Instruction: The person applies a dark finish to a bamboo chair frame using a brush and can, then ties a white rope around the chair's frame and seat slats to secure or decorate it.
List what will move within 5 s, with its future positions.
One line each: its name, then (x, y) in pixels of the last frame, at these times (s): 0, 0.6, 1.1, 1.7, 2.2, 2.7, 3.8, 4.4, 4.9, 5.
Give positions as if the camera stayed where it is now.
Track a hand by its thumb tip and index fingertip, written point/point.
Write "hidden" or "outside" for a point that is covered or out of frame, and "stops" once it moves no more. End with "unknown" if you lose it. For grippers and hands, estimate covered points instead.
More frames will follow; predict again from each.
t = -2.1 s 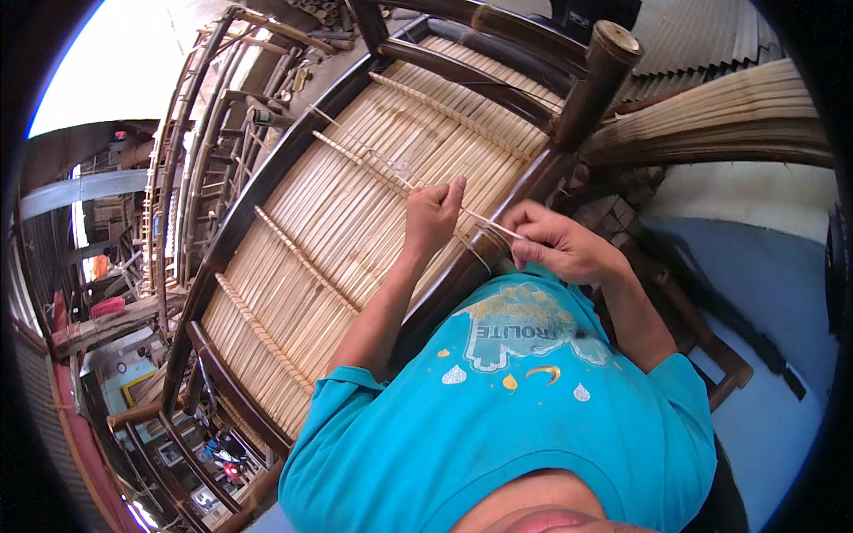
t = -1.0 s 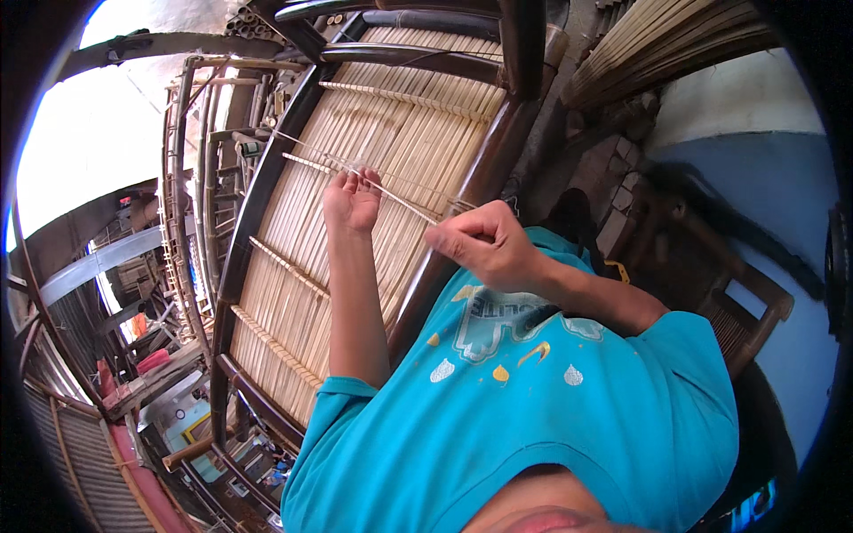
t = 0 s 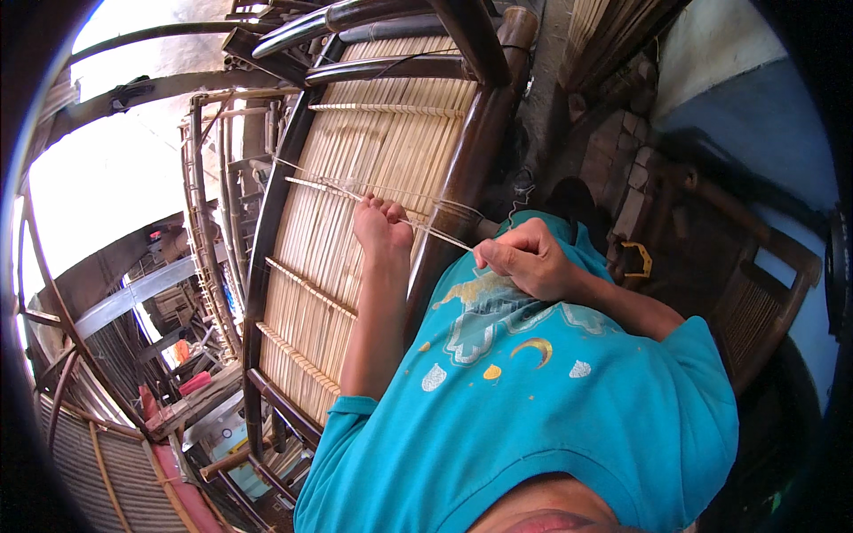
thin white binding rope: (437, 235) (444, 238) (460, 247) (468, 253) (478, 247) (500, 227) (421, 205) (414, 201) (489, 215) (488, 211)
left hand: (367, 195)/(370, 193) (367, 196)/(367, 208) (378, 200)/(376, 213) (385, 203)/(383, 217) (399, 202)/(399, 214) (459, 223)/(459, 201) (474, 221)/(482, 212) (474, 216)/(479, 212) (475, 223)/(482, 216) (474, 224)/(482, 215)
right hand: (485, 250)/(509, 281) (498, 266)/(526, 294) (517, 280)/(547, 298) (533, 288)/(557, 301) (553, 263)/(565, 289) (567, 233)/(572, 264) (468, 227)/(465, 222) (459, 273)/(462, 273) (503, 213)/(508, 205) (500, 208)/(507, 200)

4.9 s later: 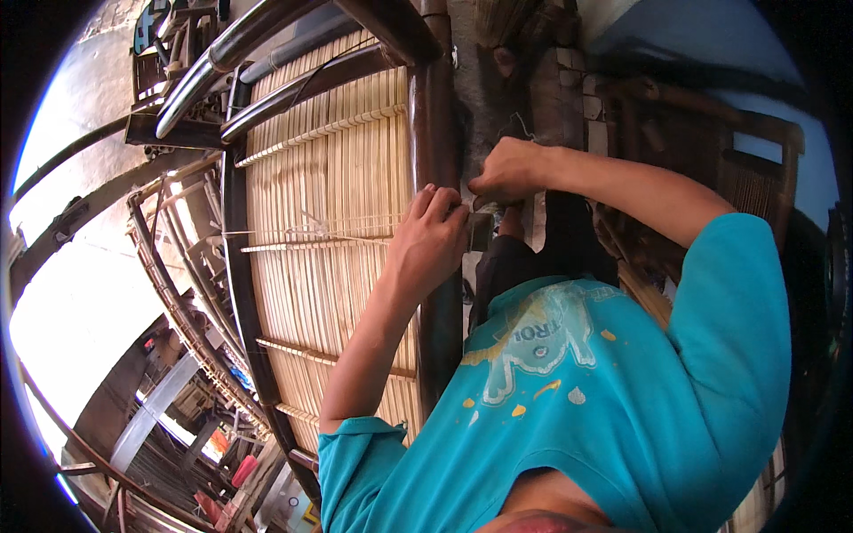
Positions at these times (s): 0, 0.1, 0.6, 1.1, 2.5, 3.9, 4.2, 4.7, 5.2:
thin white binding rope: (472, 207) (469, 202) (387, 219) (456, 229) (348, 218) (527, 299) (552, 295) (551, 270) (497, 184)
left hand: (462, 223)/(466, 212) (461, 224)/(466, 210) (460, 229)/(465, 210) (386, 245)/(391, 246) (409, 255)/(406, 260) (454, 246)/(417, 236) (450, 247)/(400, 237) (460, 249)/(413, 235) (416, 245)/(408, 236)
right hand: (485, 198)/(486, 187) (478, 193)/(482, 182) (445, 275)/(442, 276) (440, 186)/(474, 175) (190, 141)/(194, 120) (601, 347)/(628, 335) (644, 341)/(666, 329) (668, 291)/(668, 295) (575, 134)/(571, 128)

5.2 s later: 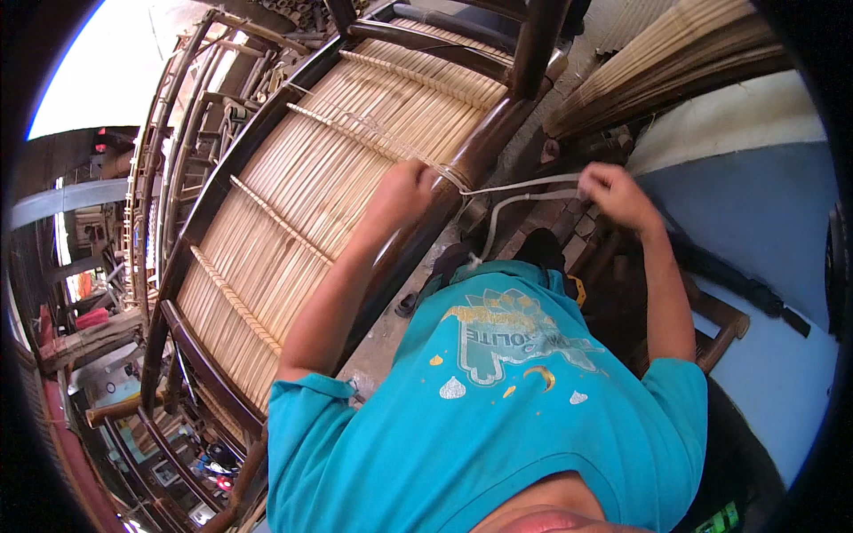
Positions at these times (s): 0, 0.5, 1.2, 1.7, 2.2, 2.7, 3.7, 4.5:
thin white binding rope: (513, 187) (458, 180) (470, 165) (435, 212) (355, 179) (494, 224) (536, 244) (432, 168)
left hand: (440, 181)/(433, 176) (421, 162)/(428, 147) (427, 167)/(428, 171) (438, 274)/(423, 268) (242, 162)/(257, 170) (431, 300)/(418, 308) (451, 201)/(440, 171) (418, 161)/(421, 150)
right hand: (581, 187)/(579, 185) (454, 135)/(459, 137) (434, 88)/(438, 83) (445, 195)/(430, 177) (433, 245)/(428, 219) (479, 228)/(472, 205) (585, 295)/(586, 306) (429, 140)/(437, 136)

